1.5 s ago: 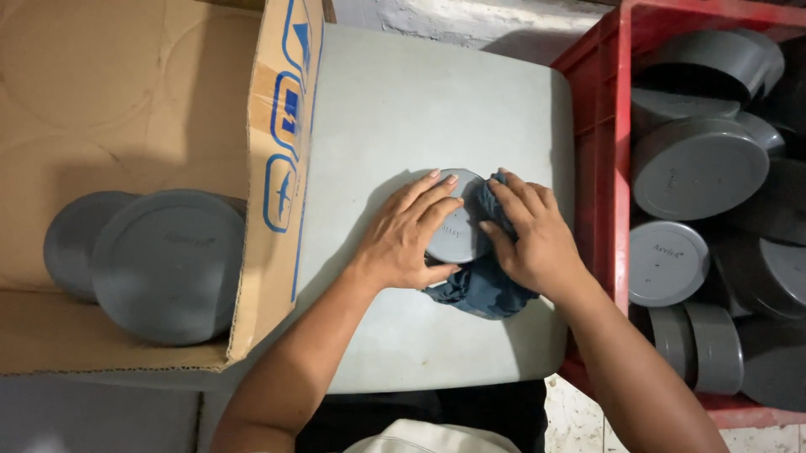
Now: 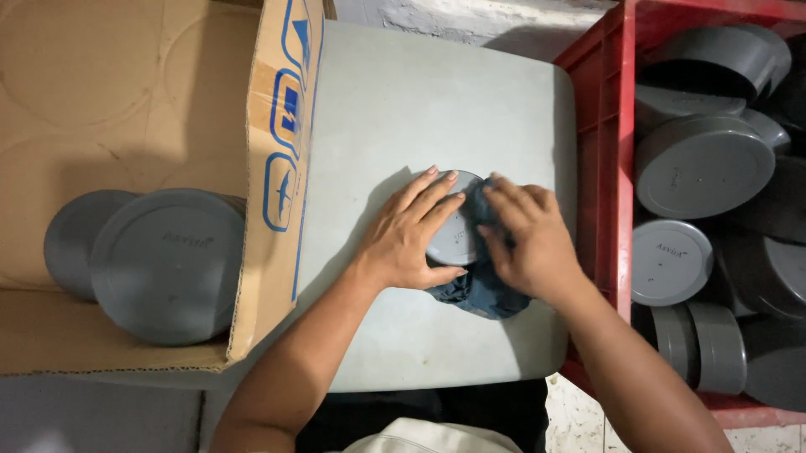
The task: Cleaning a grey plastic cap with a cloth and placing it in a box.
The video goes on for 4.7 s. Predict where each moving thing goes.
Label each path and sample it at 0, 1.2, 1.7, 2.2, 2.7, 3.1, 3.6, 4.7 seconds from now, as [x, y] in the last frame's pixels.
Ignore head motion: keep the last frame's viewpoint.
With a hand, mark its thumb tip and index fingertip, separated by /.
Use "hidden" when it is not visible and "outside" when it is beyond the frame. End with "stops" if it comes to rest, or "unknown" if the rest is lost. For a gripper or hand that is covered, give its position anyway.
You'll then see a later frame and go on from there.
dark blue cloth: [490, 272] [475, 270] [466, 273] [479, 271] [491, 271] [490, 271] [494, 270] [486, 269]
right hand: [481, 229]/[485, 192] [460, 249]/[457, 212] [458, 253]/[447, 211] [466, 238]/[460, 198] [484, 215]/[485, 179] [481, 216]/[479, 185] [483, 218]/[486, 179] [478, 229]/[481, 191]

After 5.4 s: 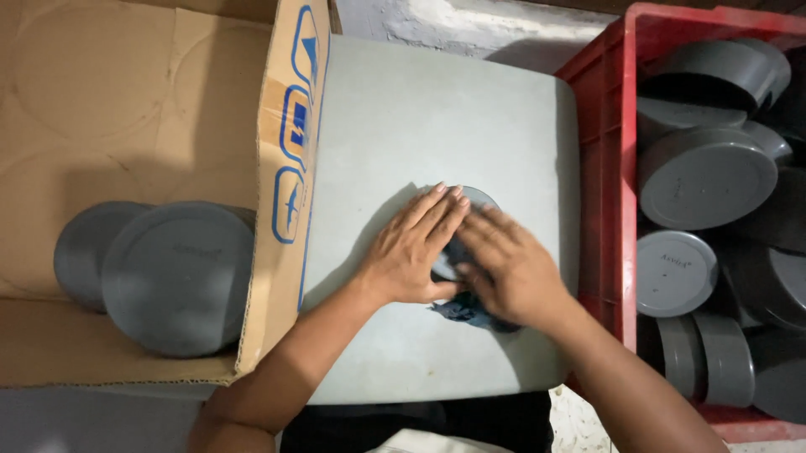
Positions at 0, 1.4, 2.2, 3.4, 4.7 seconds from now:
left hand: [461, 284]/[469, 202] [463, 278]/[459, 200] [462, 276]/[460, 199] [460, 272]/[450, 198] [462, 274]/[455, 204]
right hand: [455, 267]/[454, 227] [466, 248]/[467, 209] [460, 256]/[458, 219] [475, 239]/[475, 199] [461, 255]/[461, 218]

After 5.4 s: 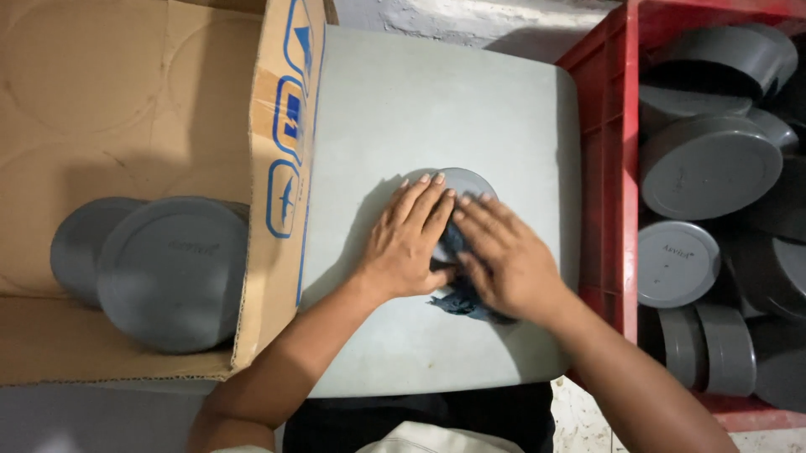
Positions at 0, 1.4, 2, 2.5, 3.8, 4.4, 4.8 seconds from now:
dark blue cloth: [467, 274] [488, 275] [499, 274] [498, 274] [480, 273] [493, 275] [493, 275]
left hand: [457, 269]/[453, 193] [460, 266]/[459, 193] [469, 277]/[462, 209] [462, 276]/[459, 198] [457, 271]/[450, 195] [463, 274]/[458, 195] [465, 274]/[458, 195]
right hand: [456, 255]/[452, 215] [478, 240]/[478, 195] [484, 219]/[491, 180] [485, 224]/[491, 182] [468, 241]/[469, 202] [481, 224]/[488, 185] [483, 225]/[487, 187]

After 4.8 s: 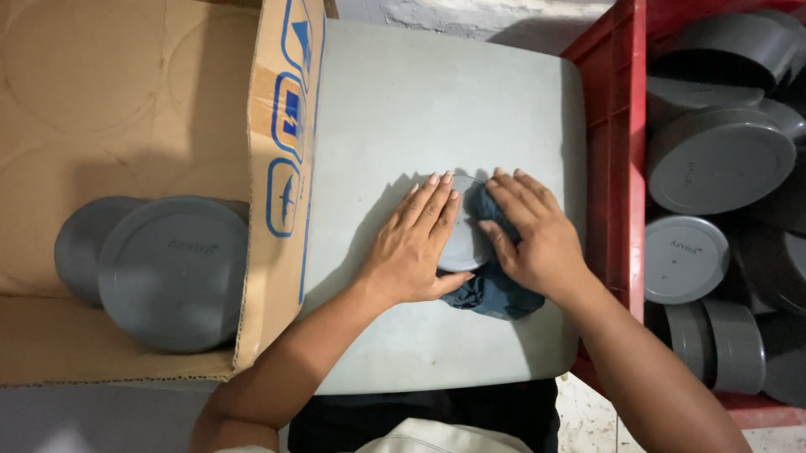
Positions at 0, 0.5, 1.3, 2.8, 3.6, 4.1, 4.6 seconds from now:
dark blue cloth: [496, 274] [495, 276] [496, 276] [494, 275] [472, 275] [507, 272] [499, 274]
left hand: [468, 273]/[460, 193] [469, 271]/[458, 191] [460, 283]/[457, 195] [464, 269]/[455, 191] [466, 265]/[449, 188] [473, 273]/[445, 183] [478, 294]/[441, 217]
right hand: [486, 224]/[490, 185] [482, 231]/[488, 189] [482, 226]/[481, 187] [488, 218]/[495, 181] [466, 273]/[464, 232] [540, 216]/[536, 184] [514, 244]/[509, 211]

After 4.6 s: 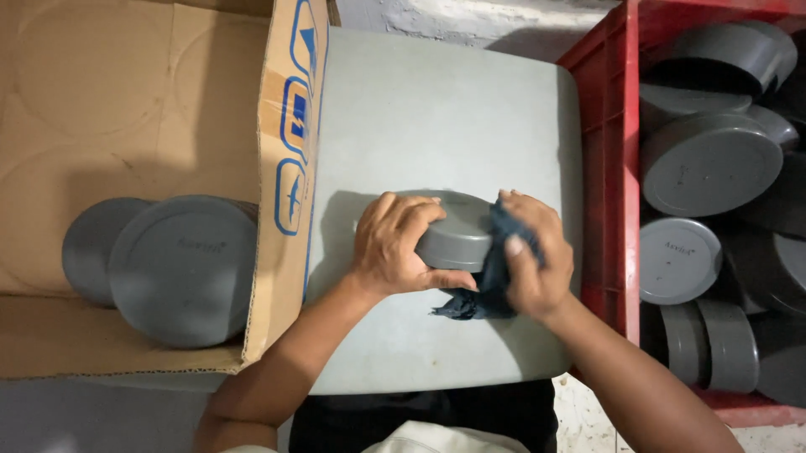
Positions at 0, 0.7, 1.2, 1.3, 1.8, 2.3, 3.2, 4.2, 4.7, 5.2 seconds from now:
dark blue cloth: [497, 271] [478, 265] [483, 264] [494, 271] [497, 268] [490, 268] [473, 273] [464, 278] [475, 270] [475, 271]
left hand: [477, 290]/[441, 215] [459, 260]/[468, 227] [458, 269]/[467, 235] [451, 260]/[453, 221] [456, 265]/[458, 222] [453, 260]/[454, 211] [476, 283]/[482, 218] [468, 269]/[480, 216] [457, 261]/[469, 208] [458, 263]/[476, 212]
right hand: [512, 242]/[507, 210] [487, 287]/[483, 235] [492, 275]/[489, 231] [513, 250]/[502, 215] [518, 243]/[507, 209] [514, 232]/[502, 198] [488, 256]/[487, 217] [473, 271]/[469, 231] [490, 255]/[484, 215] [488, 258]/[485, 218]

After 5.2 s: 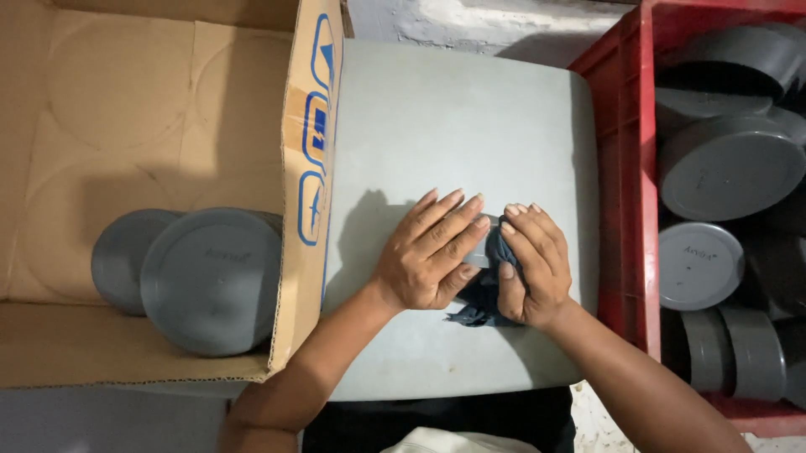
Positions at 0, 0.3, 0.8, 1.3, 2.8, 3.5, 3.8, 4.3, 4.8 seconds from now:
right hand: [506, 267]/[502, 227] [506, 275]/[500, 235] [516, 262]/[511, 223] [523, 250]/[517, 211] [503, 272]/[502, 234] [494, 278]/[489, 243] [523, 264]/[516, 224] [502, 267]/[502, 231] [499, 268]/[497, 232]

